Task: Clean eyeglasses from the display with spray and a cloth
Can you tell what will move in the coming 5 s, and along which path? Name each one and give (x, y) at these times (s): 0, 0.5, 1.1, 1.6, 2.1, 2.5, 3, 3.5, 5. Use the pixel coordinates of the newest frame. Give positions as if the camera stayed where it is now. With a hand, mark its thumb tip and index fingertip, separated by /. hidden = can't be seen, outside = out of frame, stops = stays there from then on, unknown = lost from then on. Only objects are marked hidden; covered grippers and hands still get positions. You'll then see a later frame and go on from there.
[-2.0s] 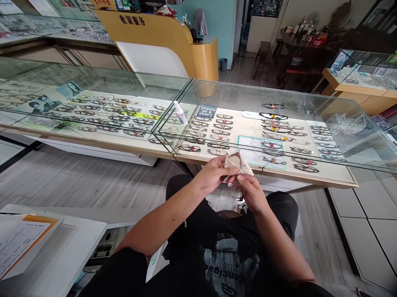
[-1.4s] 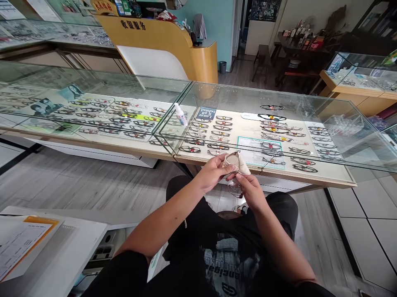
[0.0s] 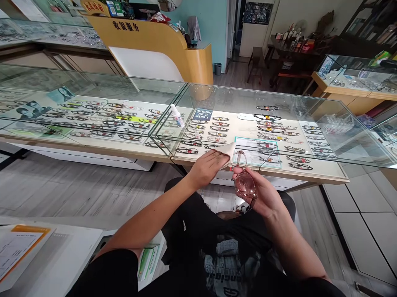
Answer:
clear pinkish-framed eyeglasses: (243, 177) (234, 184) (230, 160) (231, 161) (232, 161) (233, 161) (235, 159) (242, 158) (232, 176)
beige cleaning cloth: (226, 152) (227, 153) (235, 175) (235, 178) (239, 177) (239, 179) (239, 174) (233, 174) (238, 164)
left hand: (225, 167)/(229, 164) (226, 169)/(230, 166) (236, 167)/(233, 172) (234, 167)/(234, 173) (241, 175)/(241, 165) (241, 169)/(240, 168) (244, 169)/(240, 164) (230, 163)/(231, 170) (234, 154)/(234, 164)
right hand: (245, 166)/(235, 170) (234, 169)/(223, 174) (242, 155)/(236, 154) (234, 159)/(230, 160) (237, 159)/(233, 161) (238, 158)/(232, 161) (239, 156)/(233, 158) (248, 156)/(242, 159) (236, 171)/(231, 178)

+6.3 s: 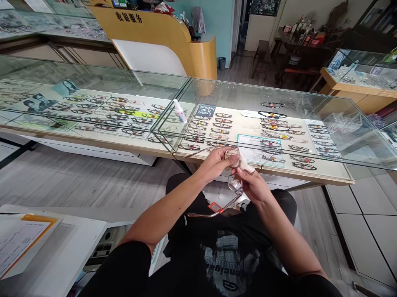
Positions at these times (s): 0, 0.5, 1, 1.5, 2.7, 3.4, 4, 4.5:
clear pinkish-framed eyeglasses: (233, 172) (235, 172) (233, 181) (241, 161) (240, 156) (245, 159) (243, 155) (242, 155)
beige cleaning cloth: (239, 161) (240, 162) (234, 170) (236, 173) (241, 173) (237, 173) (238, 171) (239, 168)
left hand: (242, 157)/(239, 160) (240, 158)/(238, 158) (239, 163)/(241, 165) (235, 160)/(237, 163) (240, 161)/(245, 168) (238, 162)/(241, 166) (243, 159)/(241, 168) (247, 176)/(244, 166)
right hand: (237, 170)/(233, 170) (239, 168)/(233, 173) (242, 181)/(233, 181) (244, 173)/(238, 172) (243, 154)/(245, 157) (248, 155)/(243, 158) (243, 157)/(237, 155) (243, 156)/(240, 156)

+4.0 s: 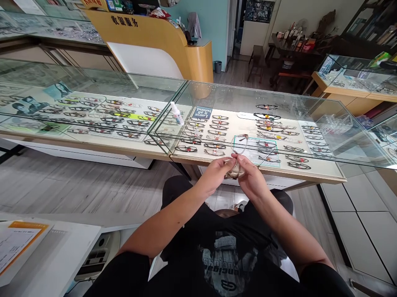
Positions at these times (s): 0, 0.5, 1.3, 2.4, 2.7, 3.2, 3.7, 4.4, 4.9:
clear pinkish-framed eyeglasses: (239, 155) (239, 155) (240, 153) (244, 150) (257, 146) (273, 144) (274, 148) (257, 165) (250, 146)
beige cleaning cloth: (234, 170) (236, 168) (236, 166) (238, 166) (240, 162) (225, 113) (216, 115) stops
left hand: (239, 159)/(238, 168) (243, 175)/(240, 166) (242, 173)/(242, 164) (240, 155)/(233, 169) (237, 151)/(236, 159) (219, 96)/(218, 101) (225, 118)/(221, 107) (248, 172)/(251, 145) (234, 157)/(229, 128)
right hand: (239, 156)/(233, 156) (240, 156)/(236, 157) (242, 154)/(238, 155) (243, 155)/(240, 155) (259, 147)/(256, 147) (279, 147)/(274, 147) (278, 152)/(276, 155) (260, 163)/(258, 172) (269, 164)/(273, 136)

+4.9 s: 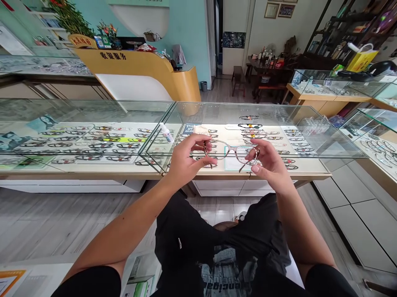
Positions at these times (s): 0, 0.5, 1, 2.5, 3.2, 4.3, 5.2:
clear pinkish-framed eyeglasses: (232, 153) (234, 110) hidden hidden (233, 123) (225, 173) (225, 175)
left hand: (219, 165)/(212, 141) (213, 140)/(195, 93) unknown
right hand: (251, 166)/(251, 143) (255, 135)/(270, 97) unknown

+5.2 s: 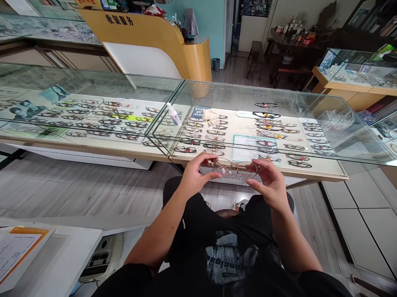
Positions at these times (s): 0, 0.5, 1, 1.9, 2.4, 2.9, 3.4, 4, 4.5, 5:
clear pinkish-framed eyeglasses: (234, 169) (232, 169) (233, 172) (238, 192) (232, 204) (244, 169) (264, 102) (262, 113) stops
left hand: (222, 177)/(218, 157) (220, 177)/(214, 156) (220, 182)/(215, 162) (221, 190)/(227, 168) (229, 181)/(239, 184) (244, 167)/(243, 171) (228, 127)/(217, 135) stops
right hand: (247, 181)/(253, 162) (245, 180)/(251, 163) (249, 182)/(246, 164) (245, 181)/(238, 179) (239, 200)/(232, 198) (257, 168)/(251, 167) (271, 104)/(269, 103) (267, 110)/(265, 110) (265, 101)/(266, 101) (265, 96)/(266, 98)

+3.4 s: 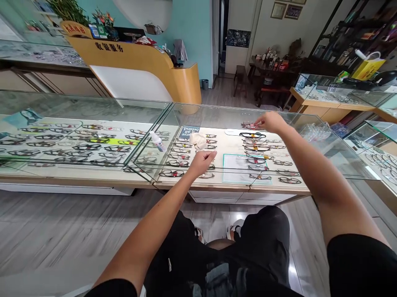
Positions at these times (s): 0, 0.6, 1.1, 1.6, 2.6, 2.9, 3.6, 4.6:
clear pinkish-framed eyeglasses: (250, 125) (250, 134) stops
black-framed eyeglasses: (252, 127) (252, 127) (248, 125) (248, 121) (214, 154) (212, 155) (219, 158) (230, 155)
left hand: (216, 152)/(205, 160) (215, 152)/(204, 161) (215, 151)/(204, 161) (215, 151)/(204, 161) (217, 155)/(217, 150) (216, 157)/(215, 150) (219, 159)/(218, 152) (208, 146)/(201, 144)
right hand: (257, 126)/(255, 125) (254, 130)/(252, 130) (251, 122)/(252, 122) (251, 118)/(252, 120) (224, 157)/(219, 151) (224, 157)/(219, 153) (221, 157)/(224, 159) (232, 153)/(236, 156)

